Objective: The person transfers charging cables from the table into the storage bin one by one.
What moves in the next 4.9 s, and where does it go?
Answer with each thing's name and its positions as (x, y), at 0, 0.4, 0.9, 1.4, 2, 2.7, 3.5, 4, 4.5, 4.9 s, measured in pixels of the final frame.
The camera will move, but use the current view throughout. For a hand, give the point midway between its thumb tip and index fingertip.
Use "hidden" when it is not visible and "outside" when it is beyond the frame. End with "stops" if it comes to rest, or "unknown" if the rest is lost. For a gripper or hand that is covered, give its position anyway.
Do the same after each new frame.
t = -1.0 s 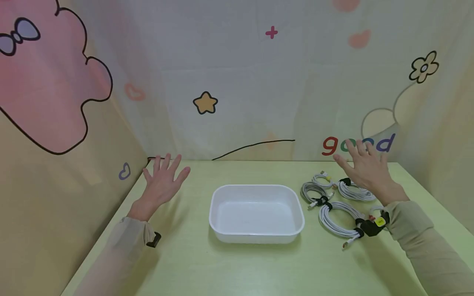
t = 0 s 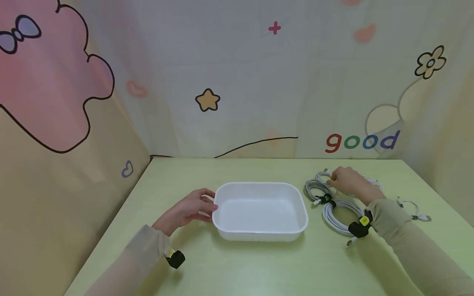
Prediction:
gray coiled cable with black strap: (318, 192) (316, 191) (314, 190) (314, 183) (306, 171) (274, 178) (246, 190) (241, 208) stops
right hand: (326, 182) (323, 188) (322, 188) (323, 181) (311, 167) (281, 173) (254, 184) (249, 188) (291, 178) (331, 193)

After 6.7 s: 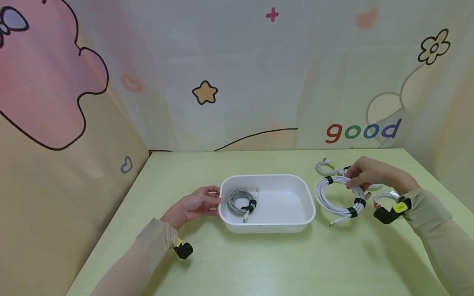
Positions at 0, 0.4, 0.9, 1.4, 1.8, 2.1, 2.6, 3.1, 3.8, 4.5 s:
large white cable coil with three black straps: (340, 196) (327, 185) (298, 183) (282, 188) (276, 193) (277, 194) (276, 205) stops
right hand: (340, 183) (327, 173) (303, 171) (287, 175) (283, 179) (283, 180) (305, 162) (325, 169) (330, 175) (327, 168)

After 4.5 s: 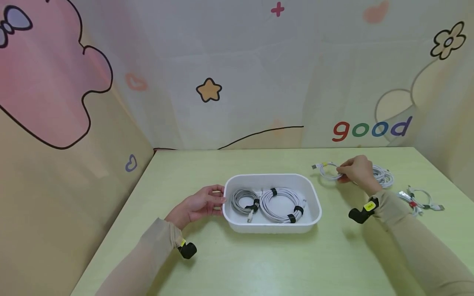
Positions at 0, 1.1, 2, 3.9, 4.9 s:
small white cable coil with yellow tie: (331, 171) (301, 177) (287, 201) stops
white cable coil with red ties: (407, 202) (407, 202) (407, 202) (382, 201) (339, 182)
right hand: (333, 168) (305, 170) (298, 175) (382, 192) (339, 175)

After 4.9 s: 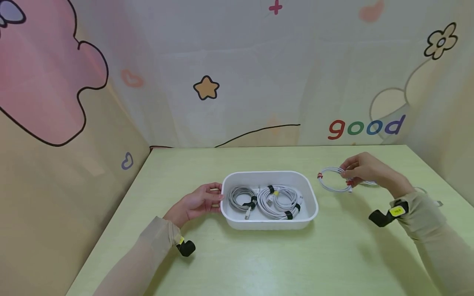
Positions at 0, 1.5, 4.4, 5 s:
white cable coil with red ties: (335, 179) (271, 204) stops
small white cable loop with green ties: (414, 195) (414, 195) hidden (358, 180)
right hand: (335, 172) (279, 176) unknown

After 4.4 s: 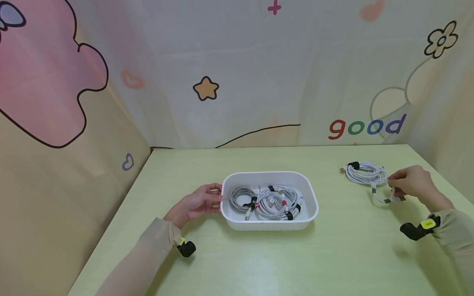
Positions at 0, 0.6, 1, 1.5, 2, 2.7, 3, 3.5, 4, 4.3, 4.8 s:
small white cable loop with green ties: hidden (358, 180) (339, 178) (314, 178) (294, 183) (280, 199) stops
thick white cable coil with one black strap: (366, 173) (366, 173) (366, 173) (366, 173) (366, 173) (366, 173) (366, 173) (367, 174) (365, 176) (360, 174) (349, 167)

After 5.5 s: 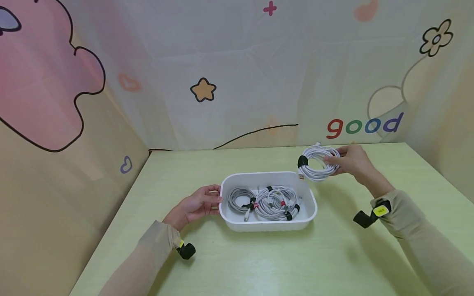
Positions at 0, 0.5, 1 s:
thick white cable coil with one black strap: (319, 163) (294, 166) (270, 174)
right hand: (322, 157) (299, 159) (278, 166)

